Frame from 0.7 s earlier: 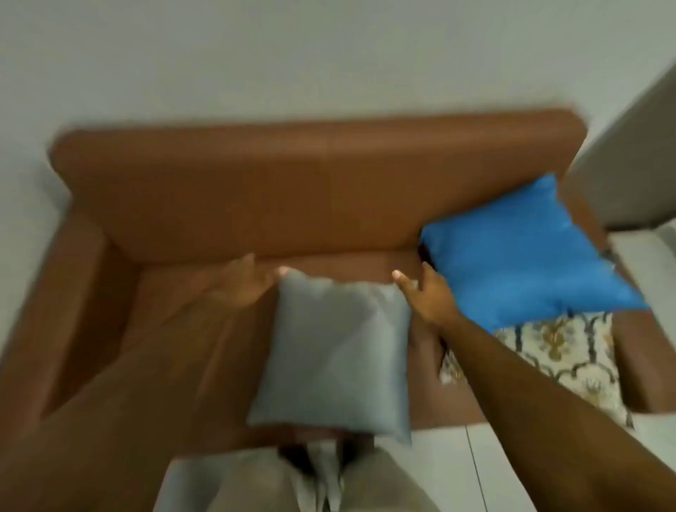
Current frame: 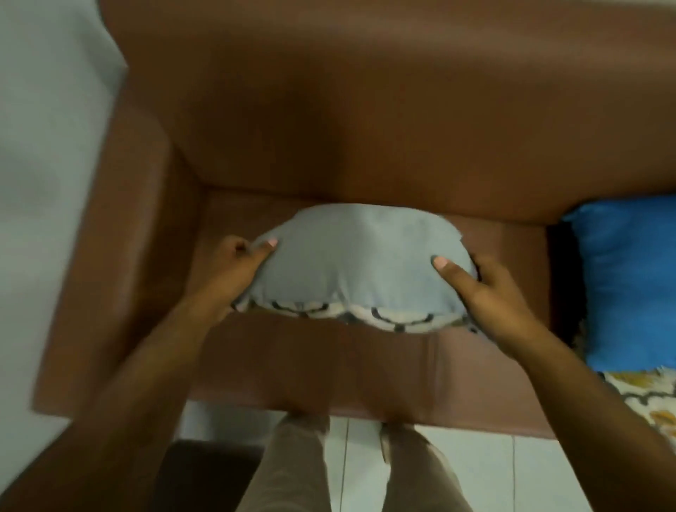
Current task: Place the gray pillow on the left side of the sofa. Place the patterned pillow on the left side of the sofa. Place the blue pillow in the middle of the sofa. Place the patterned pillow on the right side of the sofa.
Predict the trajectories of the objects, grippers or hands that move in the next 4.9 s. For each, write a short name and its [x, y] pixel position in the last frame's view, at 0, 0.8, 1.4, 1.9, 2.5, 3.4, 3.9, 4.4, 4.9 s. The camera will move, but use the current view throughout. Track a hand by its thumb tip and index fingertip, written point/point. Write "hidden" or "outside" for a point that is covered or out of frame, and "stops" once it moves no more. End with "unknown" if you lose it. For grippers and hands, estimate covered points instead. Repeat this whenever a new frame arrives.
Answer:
cream floral pillow with gray back: [357, 269] [251, 173] [337, 232] stops
blue pillow with fan-patterned front: [632, 283] [632, 283] [654, 292] [651, 295] [568, 225] [428, 205] stops
cream floral pillow with gray back: [644, 396] [644, 396] [644, 396] [644, 396] [644, 396] [644, 396] [662, 358] [633, 212] [651, 229]
left hand: [273, 235]/[260, 251] [126, 95]/[79, 108] [658, 237]/[612, 215] outside/[657, 213] [558, 166]/[529, 162] [552, 244]/[498, 247] outside/[626, 276] outside/[664, 171] [567, 195]/[543, 169]
right hand: [437, 258]/[440, 249] [345, 112]/[354, 121] outside outside outside outside outside outside [620, 218]/[586, 218]

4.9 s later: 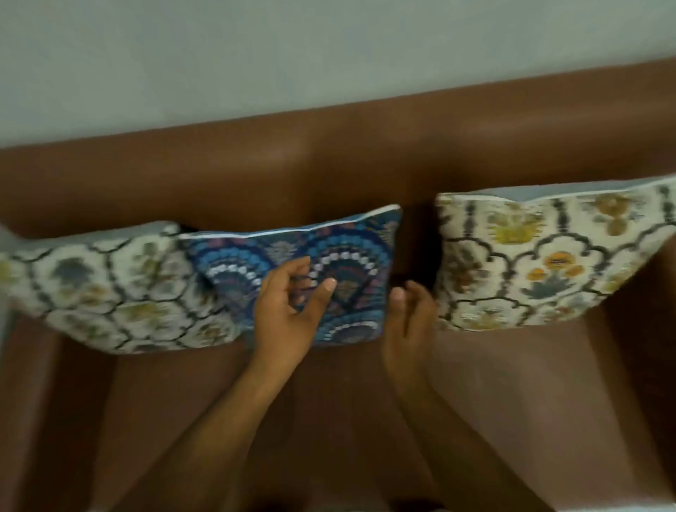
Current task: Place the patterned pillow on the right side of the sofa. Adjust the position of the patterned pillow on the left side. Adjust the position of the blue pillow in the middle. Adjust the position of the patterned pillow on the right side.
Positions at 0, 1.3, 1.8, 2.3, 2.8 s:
cream floral pillow with gray back: [121, 290] [57, 302] [84, 298] stops
blue pillow with fan-patterned front: [301, 277] [301, 277] [311, 281] [306, 244] [292, 249]
left hand: [331, 284]/[313, 261] [22, 300]/outside [277, 305]/[259, 230] [284, 281]/[247, 252] [409, 378]/[393, 282]
right hand: [401, 291]/[404, 283] [89, 260]/[138, 243] [359, 274]/[384, 267] [321, 216]/[356, 213] [504, 291]/[516, 290]

